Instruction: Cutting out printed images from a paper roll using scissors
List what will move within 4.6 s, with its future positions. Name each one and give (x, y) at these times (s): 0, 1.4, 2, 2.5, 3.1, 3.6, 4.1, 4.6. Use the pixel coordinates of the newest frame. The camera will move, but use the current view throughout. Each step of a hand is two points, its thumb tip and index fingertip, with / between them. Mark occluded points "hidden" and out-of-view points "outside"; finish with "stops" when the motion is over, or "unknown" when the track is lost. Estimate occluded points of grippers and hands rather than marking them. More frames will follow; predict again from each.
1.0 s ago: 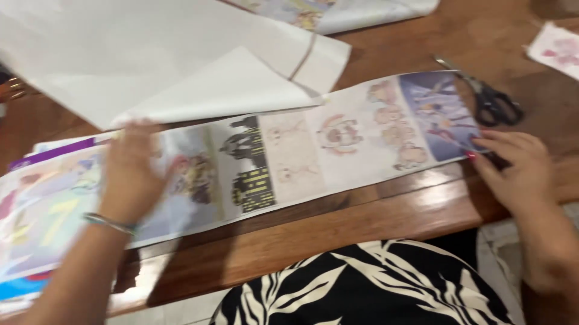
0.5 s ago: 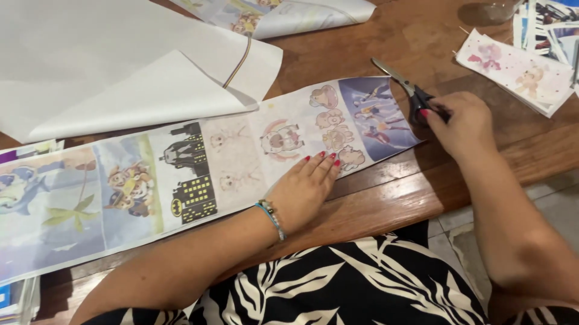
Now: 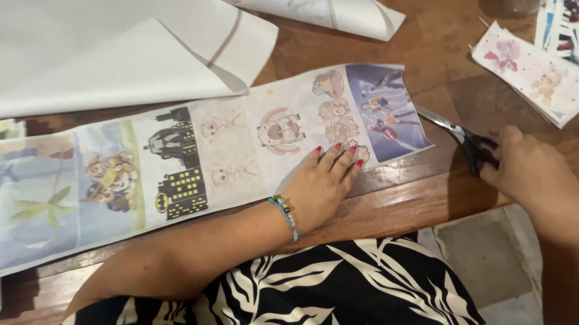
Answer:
black-handled scissors: (468, 140) (404, 214) stops
long paper strip with cartoon prints: (199, 161) (223, 162) stops
right hand: (489, 170)/(504, 153) (417, 237)/(405, 228) (413, 238)/(402, 226) (415, 238)/(403, 226) (413, 239)/(401, 229) (415, 234)/(403, 228) (416, 233)/(422, 241) (414, 234)/(403, 228)

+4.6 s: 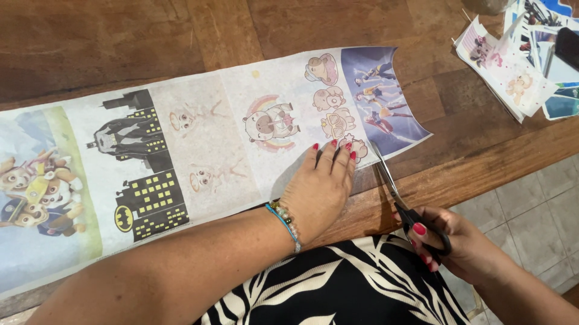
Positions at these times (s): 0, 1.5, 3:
black-handled scissors: (403, 208) (396, 189) (395, 179)
right hand: (412, 226)/(396, 219) (406, 205)/(392, 206) (406, 193)/(386, 190)

